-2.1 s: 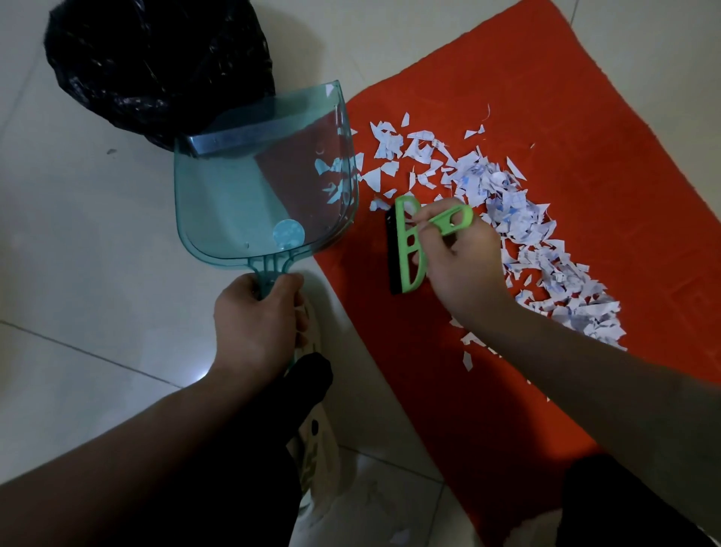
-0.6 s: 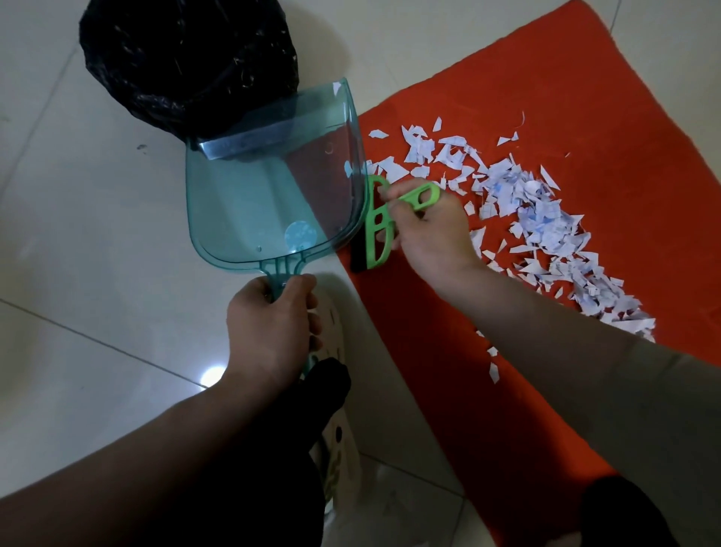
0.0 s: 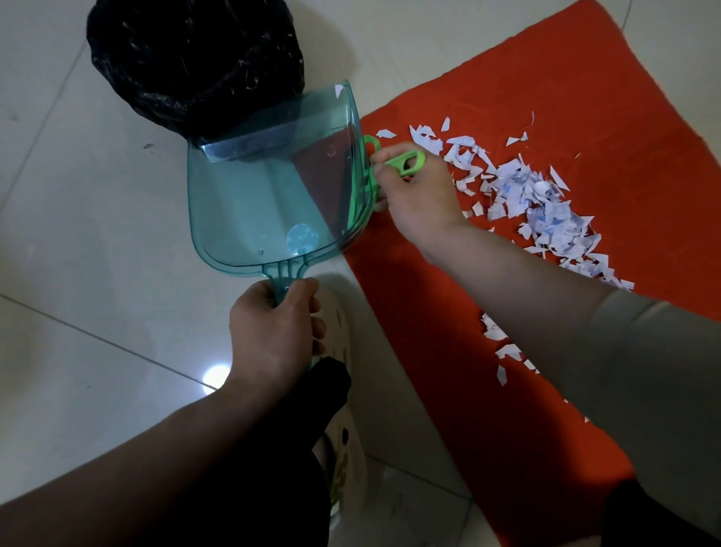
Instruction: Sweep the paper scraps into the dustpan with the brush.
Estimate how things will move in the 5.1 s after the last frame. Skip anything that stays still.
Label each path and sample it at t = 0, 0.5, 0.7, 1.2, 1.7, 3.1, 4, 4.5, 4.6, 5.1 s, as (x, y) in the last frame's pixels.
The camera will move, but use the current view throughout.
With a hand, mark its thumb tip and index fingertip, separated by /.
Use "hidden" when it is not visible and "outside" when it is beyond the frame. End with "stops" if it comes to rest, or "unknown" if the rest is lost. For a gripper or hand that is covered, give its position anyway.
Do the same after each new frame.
translucent teal dustpan: (282, 188) (294, 189) (296, 191) (304, 193) (309, 196) (291, 199) (322, 205) (326, 207) stops
green hand brush: (371, 177) (385, 179) (420, 188) (427, 196) (429, 204) (426, 163) (457, 121) (469, 123) (466, 120) (475, 125)
pile of white paper scraps: (545, 228) (545, 228) (545, 228) (545, 228) (545, 228) (506, 284) (531, 296) (533, 294) stops
left hand: (311, 278)/(316, 296) (320, 279)/(322, 302) (322, 279)/(325, 301) (328, 282)/(328, 305) (331, 285)/(331, 306) (316, 285)/(318, 306) (339, 294)/(339, 312) (341, 297)/(340, 317) stops
right hand: (378, 167)/(368, 163) (394, 165)/(383, 165) (435, 158)/(422, 163) (443, 177)/(432, 178) (449, 177)/(442, 184) (435, 146)/(434, 143) (457, 111)/(462, 104) (488, 108)/(487, 109) (473, 107)/(476, 110) (488, 92)/(489, 106)

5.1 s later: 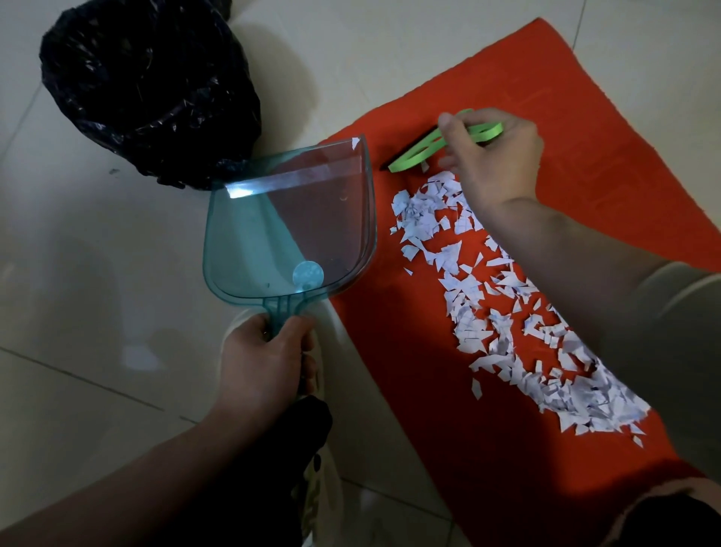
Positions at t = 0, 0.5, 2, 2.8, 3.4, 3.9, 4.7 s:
translucent teal dustpan: (290, 229) (293, 222) (335, 225) (336, 228) (330, 228) (326, 229) (315, 228)
green hand brush: (431, 143) (446, 179) (526, 141) (524, 180) (529, 194) (470, 161) (493, 179)
pile of white paper scraps: (505, 305) (521, 301) (539, 297) (540, 299) (538, 302) (532, 308) (533, 312)
left hand: (309, 317)/(308, 338) (311, 307)/(311, 331) (341, 312)/(337, 335) (339, 315)/(333, 341) (334, 316)/(328, 339) (331, 318)/(328, 338) (324, 318)/(320, 338)
right hand: (440, 112)/(444, 125) (463, 145)/(461, 166) (551, 129)/(539, 128) (552, 159)/(538, 183) (556, 168)/(542, 195) (481, 157)/(477, 147) (517, 153)/(507, 162)

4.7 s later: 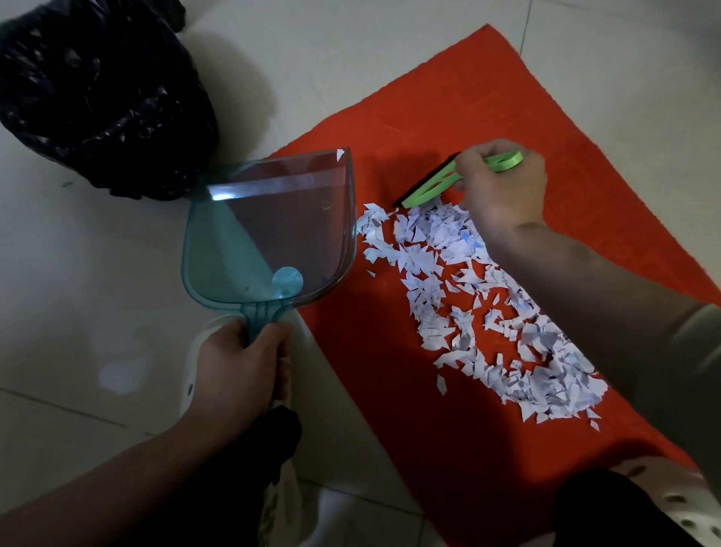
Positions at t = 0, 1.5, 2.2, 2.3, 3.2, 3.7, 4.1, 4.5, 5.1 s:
translucent teal dustpan: (270, 235) (260, 236) (255, 236) (255, 238) (265, 240) (279, 242) (283, 245) (286, 246) (271, 240)
green hand brush: (442, 180) (390, 209) (361, 247) (360, 262) (413, 258) (429, 254) (425, 245) (416, 215) (391, 227)
pile of white paper scraps: (487, 307) (475, 315) (494, 282) (494, 283) (473, 336) (477, 334) (479, 331) (478, 330) (471, 336)
right hand: (462, 155)/(453, 164) (404, 191)/(392, 201) (376, 228)/(364, 237) (374, 241)/(362, 251) (429, 234)/(417, 247) (449, 230)/(434, 240) (449, 225)/(432, 231) (440, 202)/(425, 208) (410, 212)/(395, 215)

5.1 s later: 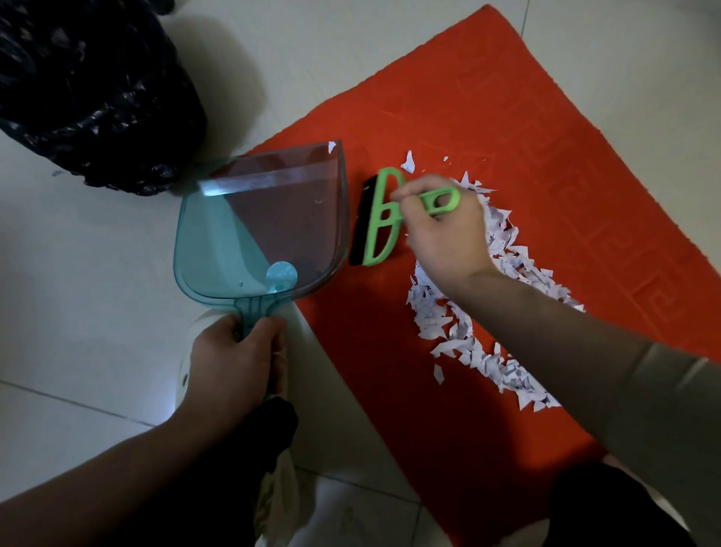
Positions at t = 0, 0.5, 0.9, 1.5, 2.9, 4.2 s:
translucent teal dustpan: (264, 228) (263, 231) (265, 231) (274, 235) (288, 243) (297, 243)
green hand brush: (386, 214) (391, 221) (423, 225) (433, 183) (472, 180) (472, 208)
pile of white paper scraps: (467, 325) (467, 326) (468, 322) (483, 311) (498, 297) (501, 306)
left hand: (276, 317)/(275, 342) (277, 317)/(276, 342) (275, 320)/(276, 343) (280, 325)/(276, 347) (291, 328)/(291, 350) (296, 331)/(294, 352)
right hand: (406, 198)/(391, 202) (411, 202)/(400, 212) (441, 193)/(429, 208) (454, 158)/(450, 169) (499, 149)/(490, 176) (496, 177)/(486, 200)

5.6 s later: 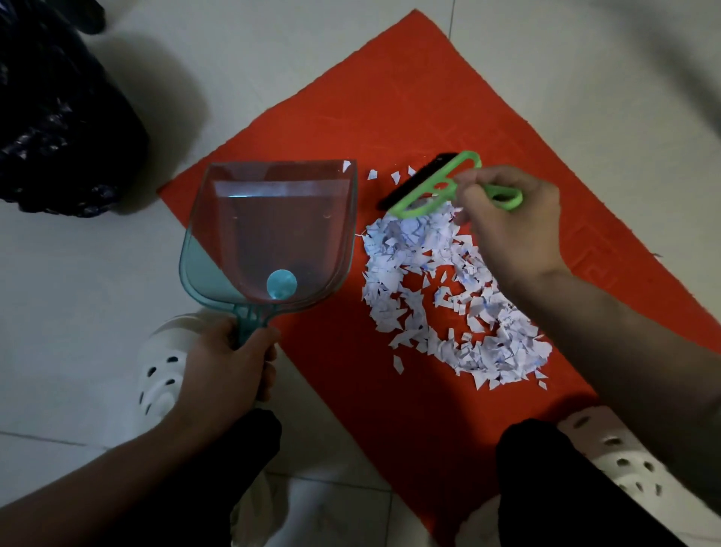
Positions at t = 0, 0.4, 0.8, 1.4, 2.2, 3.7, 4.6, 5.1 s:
translucent teal dustpan: (273, 238) (258, 236) (255, 238) (260, 242) (267, 244) (260, 245) (265, 249) (274, 252)
green hand brush: (436, 186) (395, 152) (408, 175) (417, 166) (425, 194) (392, 249) (405, 295) (402, 347)
pile of white paper scraps: (448, 293) (449, 292) (448, 292) (448, 290) (448, 297) (448, 323) (456, 328) (461, 293)
left hand: (274, 325)/(267, 350) (264, 323)/(258, 350) (261, 326)/(256, 350) (263, 330)/(258, 354) (267, 331)/(262, 354) (260, 331)/(257, 354) (265, 335)/(261, 357) (268, 336)/(265, 359)
right hand: (461, 188)/(451, 183) (401, 130)/(411, 131) (419, 159)/(414, 160) (423, 142)/(428, 146) (436, 174)/(432, 181) (410, 244)/(395, 246) (425, 286)/(407, 292) (417, 340)/(394, 341)

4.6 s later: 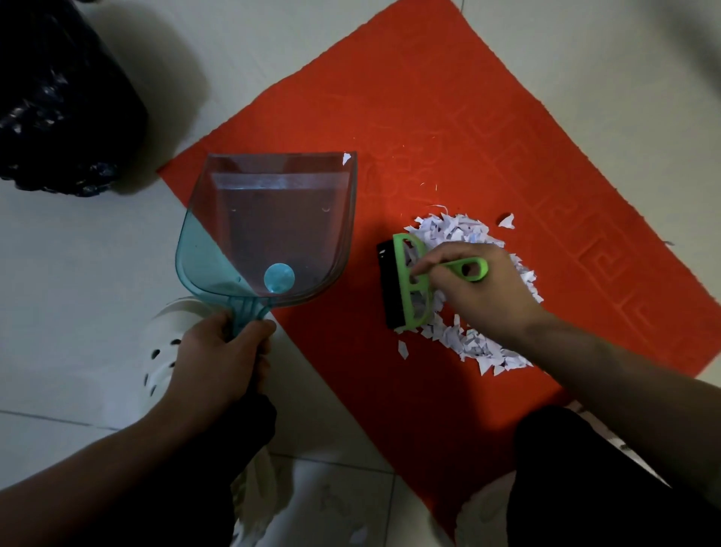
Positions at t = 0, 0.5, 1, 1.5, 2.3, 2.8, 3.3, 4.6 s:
translucent teal dustpan: (270, 231) (279, 234) (290, 236) (287, 234) (278, 230) (268, 228) (263, 227) (259, 226)
green hand brush: (412, 280) (409, 332) (422, 324) (421, 259) (444, 166) (451, 172) (469, 178) (443, 156)
pile of white paper scraps: (464, 314) (471, 278) (476, 273) (472, 315) (473, 294) stops
right hand: (433, 270)/(415, 277) (425, 325)/(401, 326) (431, 329)/(409, 319) (431, 257)/(423, 254) (454, 160)/(456, 160) (465, 152)/(469, 159) (491, 149)/(485, 164) (454, 146)/(449, 150)

